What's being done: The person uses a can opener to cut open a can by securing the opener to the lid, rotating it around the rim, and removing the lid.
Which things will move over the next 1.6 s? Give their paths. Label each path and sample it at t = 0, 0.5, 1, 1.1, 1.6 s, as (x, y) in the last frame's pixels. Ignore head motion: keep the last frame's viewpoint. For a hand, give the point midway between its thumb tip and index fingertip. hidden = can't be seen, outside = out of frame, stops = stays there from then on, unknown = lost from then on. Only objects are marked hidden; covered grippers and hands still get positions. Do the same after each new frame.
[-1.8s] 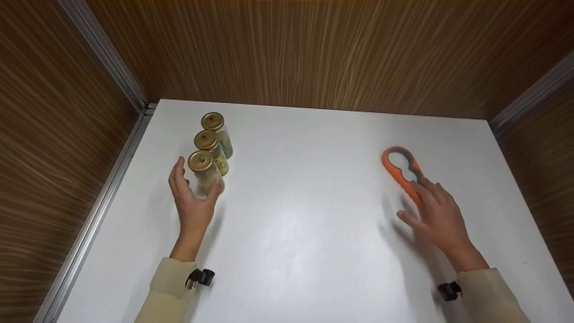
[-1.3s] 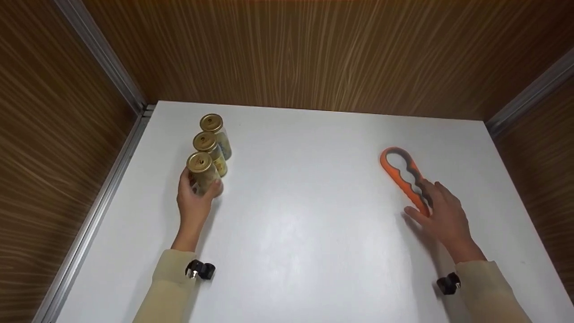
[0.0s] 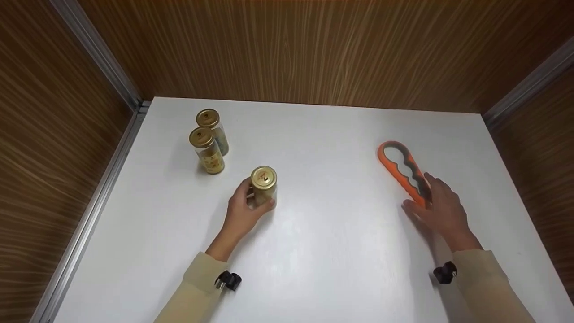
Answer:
small glass jar with yellowish contents: (265, 193) (300, 205) (312, 212) (314, 213) (319, 215)
round gold metal lid: (264, 178) (303, 191) (318, 199) (320, 200) (326, 202)
left hand: (271, 187) (306, 200) (320, 206) (322, 208) (328, 210)

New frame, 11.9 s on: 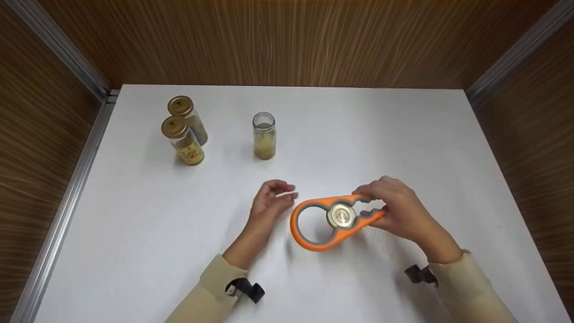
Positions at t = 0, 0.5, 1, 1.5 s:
left hand: (292, 187) (343, 208) (350, 209) (352, 212)

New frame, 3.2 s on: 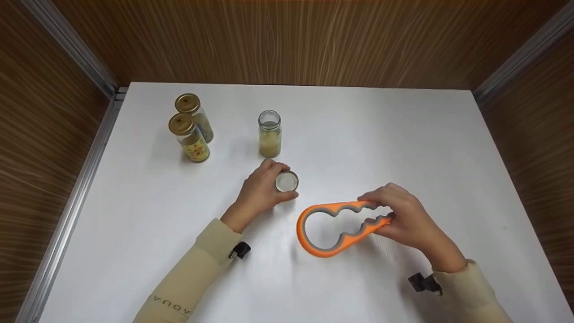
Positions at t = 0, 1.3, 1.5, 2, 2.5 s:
round gold metal lid: (286, 181) (271, 173) stops
left hand: (298, 181) (281, 170) (270, 163) (194, 122) unknown

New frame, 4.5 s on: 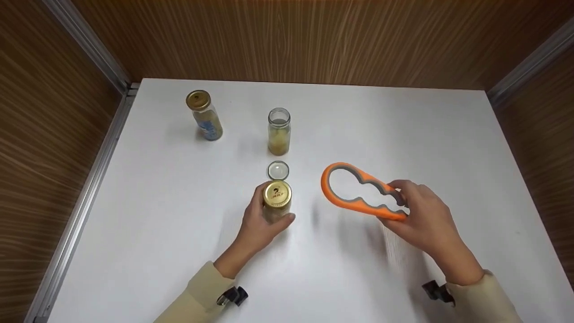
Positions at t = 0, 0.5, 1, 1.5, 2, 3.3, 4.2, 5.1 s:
orange and gray jar opener: (361, 191) (357, 190) (351, 190) (336, 194) (332, 198) (337, 199) stops
small glass jar with yellow label: (277, 208) (290, 212) (310, 213) (323, 211) (331, 212) stops
round gold metal lid: (277, 194) (293, 197) (315, 199) (329, 197) (340, 200) (344, 201) stops
left hand: (289, 195) (307, 198) (325, 200) (340, 201) (358, 200) (365, 200) stops
right hand: (391, 201) (388, 198) (382, 196) (371, 197) (369, 199) (375, 202) stops

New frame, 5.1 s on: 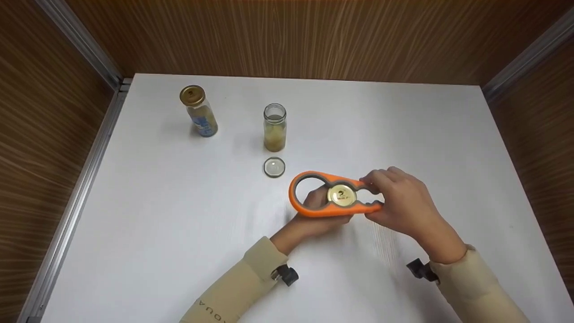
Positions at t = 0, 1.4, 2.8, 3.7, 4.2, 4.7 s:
orange and gray jar opener: (335, 196) (335, 197) (335, 198) (338, 195) (343, 197) (347, 201)
round gold metal lid: (342, 196) (341, 195) (342, 195) (344, 192) (350, 194) (354, 198)

